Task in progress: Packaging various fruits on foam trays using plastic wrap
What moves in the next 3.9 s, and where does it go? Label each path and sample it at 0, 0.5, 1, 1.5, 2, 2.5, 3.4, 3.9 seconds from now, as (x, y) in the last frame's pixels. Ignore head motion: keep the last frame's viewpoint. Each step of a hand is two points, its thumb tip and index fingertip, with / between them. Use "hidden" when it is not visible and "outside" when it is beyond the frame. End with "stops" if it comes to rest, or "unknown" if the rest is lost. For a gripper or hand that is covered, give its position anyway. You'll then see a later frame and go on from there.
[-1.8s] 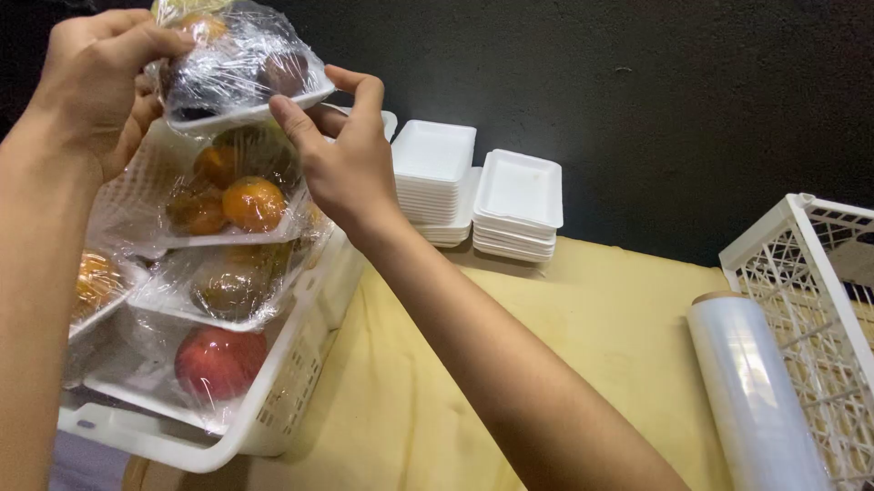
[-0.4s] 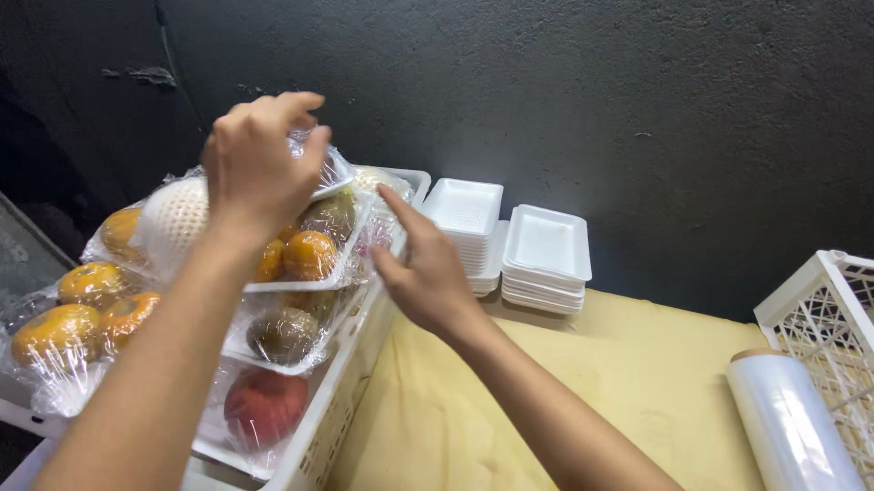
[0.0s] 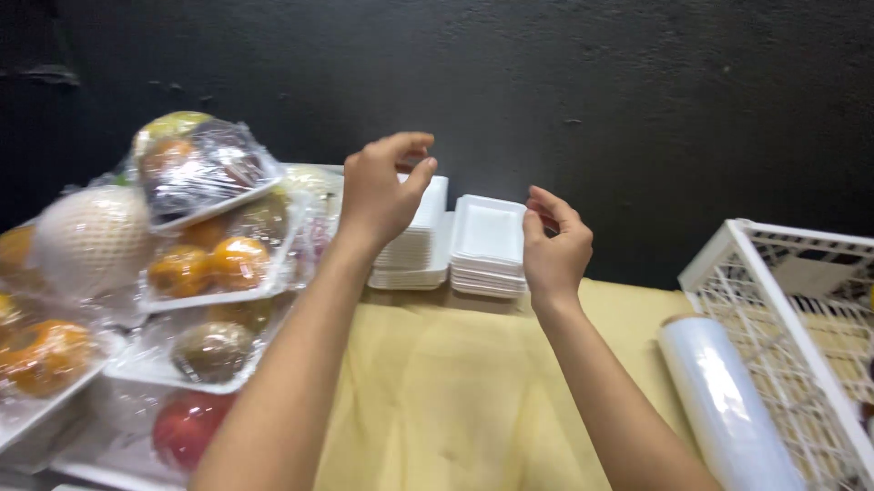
white foam tray: (490, 229) (490, 229) (501, 227) (503, 207) (534, 218) (555, 330) (546, 411) (543, 416)
left hand: (429, 163)/(430, 138) (492, 271)/(466, 234) (498, 283)/(471, 249) (503, 289)/(479, 245) (536, 342)/(527, 291) (489, 355)/(488, 332) (487, 378)/(492, 353) (492, 385)/(500, 362)
right hand: (530, 217)/(534, 190) (524, 257)/(538, 252) (533, 259)/(541, 250) (540, 249)/(547, 234) (592, 264)/(602, 240) (641, 344)/(630, 317) (613, 388)/(606, 371) (606, 386)/(604, 364)

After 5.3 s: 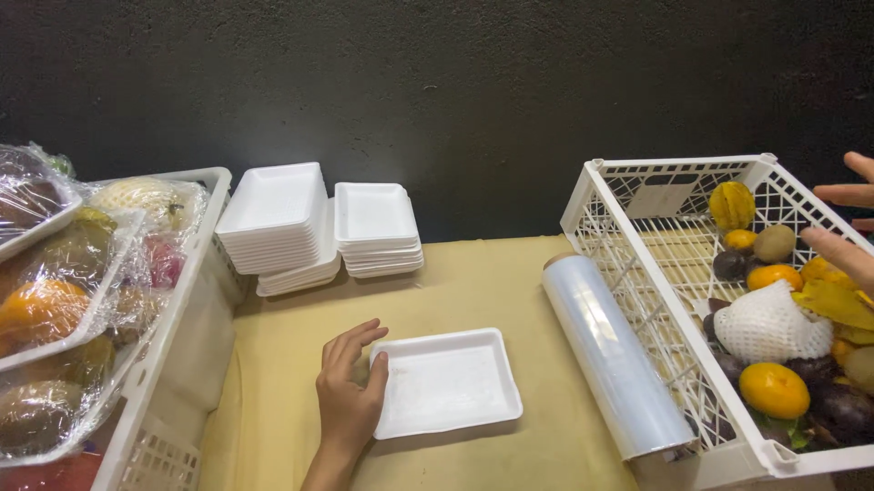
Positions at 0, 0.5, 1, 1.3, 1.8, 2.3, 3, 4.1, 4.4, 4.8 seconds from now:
fruit in white foam net: (769, 325) (769, 325) (753, 325) (759, 319) (780, 296) (805, 267) (775, 236) (449, 311) (422, 311) (406, 348)
left hand: (380, 356)/(386, 334) (417, 362)/(427, 339) (515, 344)/(532, 320) (544, 345)/(560, 321) (582, 342)/(598, 317) (605, 341)/(618, 310) (682, 326)/(614, 218) (442, 354)/(430, 273) (408, 359)/(398, 281) (412, 391)/(385, 317)
right hand: (811, 235)/(849, 157) (753, 346)/(755, 236) (759, 357)/(724, 272) (761, 353)/(738, 277) (777, 328)/(759, 241) (781, 312)/(811, 197) (719, 277)/(782, 182) (454, 378)/(503, 240) (428, 364)/(451, 297) (413, 391)/(427, 314)

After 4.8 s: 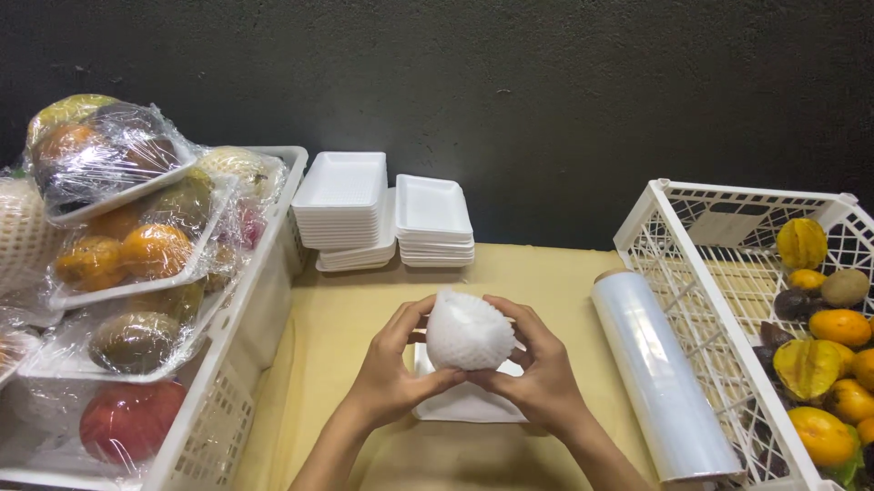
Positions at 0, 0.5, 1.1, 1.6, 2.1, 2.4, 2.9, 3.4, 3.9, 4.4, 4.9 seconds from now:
fruit in white foam net: (468, 331) (450, 357) (447, 366) (450, 368) stops
left hand: (466, 373)/(447, 301) (444, 395)/(432, 329) (438, 411)/(429, 337) (439, 415)/(426, 341) (440, 417)/(428, 341) (440, 421)/(428, 340) (441, 422)/(428, 341) (440, 422)/(430, 342) (440, 419)/(428, 341) (438, 417)/(427, 340) (442, 412)/(429, 338)
right hand: (465, 374)/(485, 305) (452, 403)/(464, 336) (447, 410)/(455, 340) (447, 414)/(457, 341) (464, 423)/(468, 337) (465, 421)/(469, 337) (466, 420)/(470, 340) (464, 421)/(469, 340) (467, 418)/(470, 339) (467, 415)/(472, 337) (465, 410)/(468, 336)

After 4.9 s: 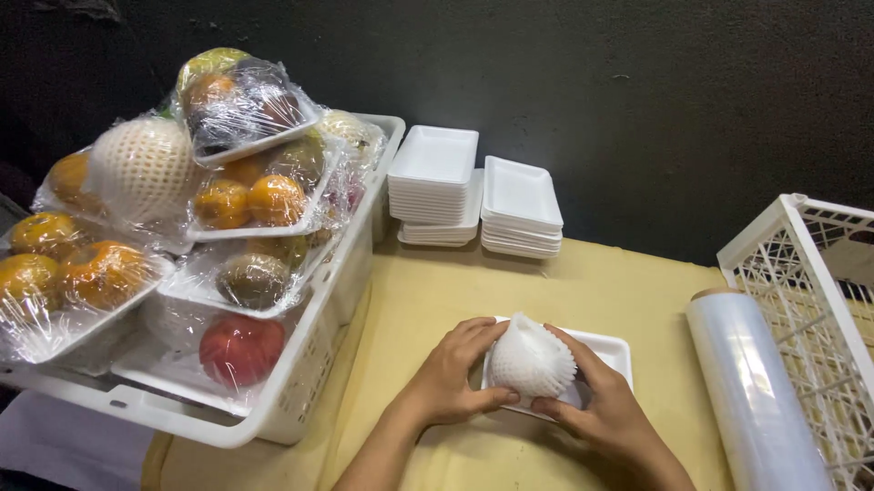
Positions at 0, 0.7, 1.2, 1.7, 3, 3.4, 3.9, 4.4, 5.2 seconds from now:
left hand: (512, 401)/(507, 325) (519, 397)/(516, 325) (518, 395)/(514, 325) (518, 397)/(514, 325) (518, 396)/(516, 327) (533, 412)/(522, 317) (554, 391)/(540, 303) (726, 415)/(725, 317) (853, 483)/(865, 409)
right hand: (533, 404)/(546, 331) (538, 406)/(549, 329) (544, 404)/(556, 327) (548, 405)/(560, 327) (552, 409)/(563, 327) (585, 457)/(607, 349) outside outside outside

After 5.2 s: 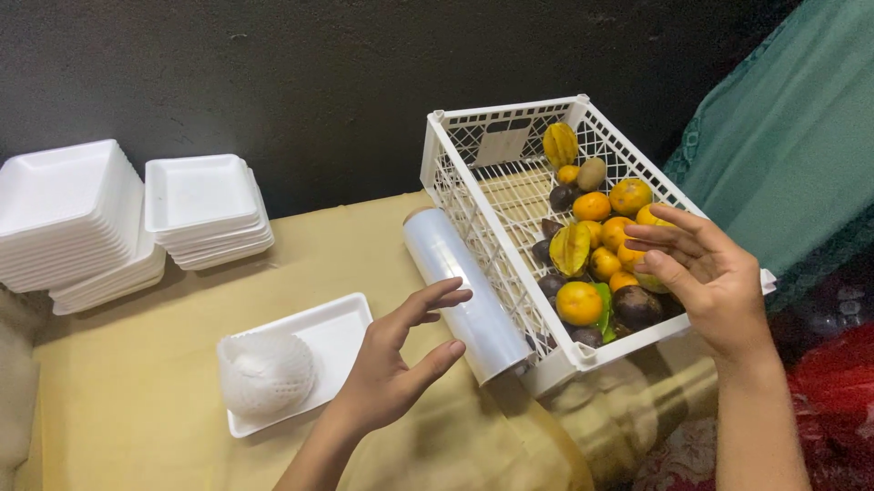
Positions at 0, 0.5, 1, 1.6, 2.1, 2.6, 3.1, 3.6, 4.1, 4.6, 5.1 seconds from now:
small yellow-orange citrus fruit: (579, 303) (579, 303) (579, 303) (579, 303) (579, 302) (578, 264) (442, 300) (334, 320) (362, 318) (367, 317) (351, 316)
left hand: (461, 345)/(458, 284) (490, 329)/(498, 298) (495, 329)/(505, 303) (511, 327)/(520, 303) (517, 329)/(525, 299) (516, 323)/(519, 282) (434, 315)/(444, 280) (349, 344)/(325, 286) (368, 345)/(344, 290) (372, 344)/(349, 287) (360, 347)/(336, 286)
right hand: (649, 257)/(652, 214) (601, 265)/(604, 216) (580, 309)/(574, 258) (574, 308)/(574, 263) (574, 306)/(570, 262) (583, 274)/(582, 221) (455, 324)/(454, 277) (366, 340)/(358, 279) (372, 342)/(372, 283) (378, 341)/(378, 284) (371, 344)/(367, 282)

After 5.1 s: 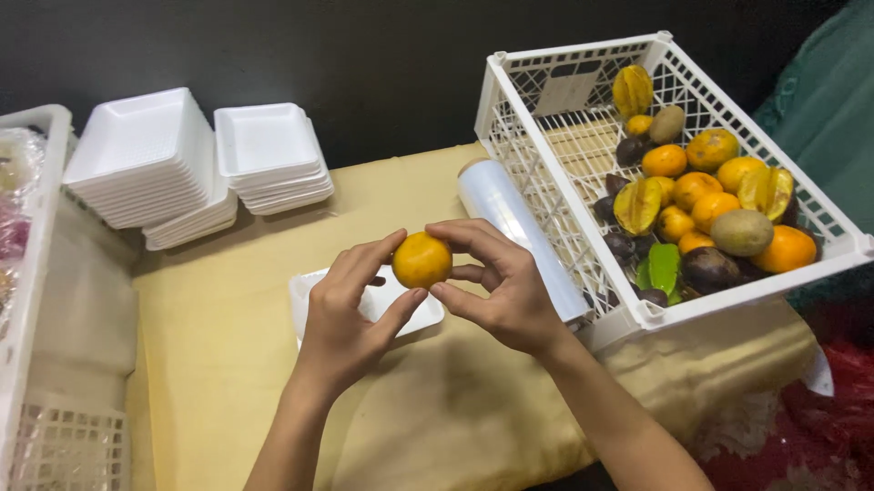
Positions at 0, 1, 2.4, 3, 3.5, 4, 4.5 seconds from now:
small yellow-orange citrus fruit: (422, 261) (378, 265) (373, 241) stops
left hand: (423, 294)/(401, 233) (363, 283)/(372, 252) (306, 261)/(295, 241) (298, 233)/(285, 208) (426, 207)/(428, 187) (561, 204)/(570, 182) (586, 206)/(594, 182)
right hand: (434, 291)/(431, 231) (386, 285)/(386, 245) (384, 258)/(396, 227) (380, 239)/(369, 192) (579, 95)/(575, 55) (658, 154)/(660, 133) (648, 165)/(665, 154)

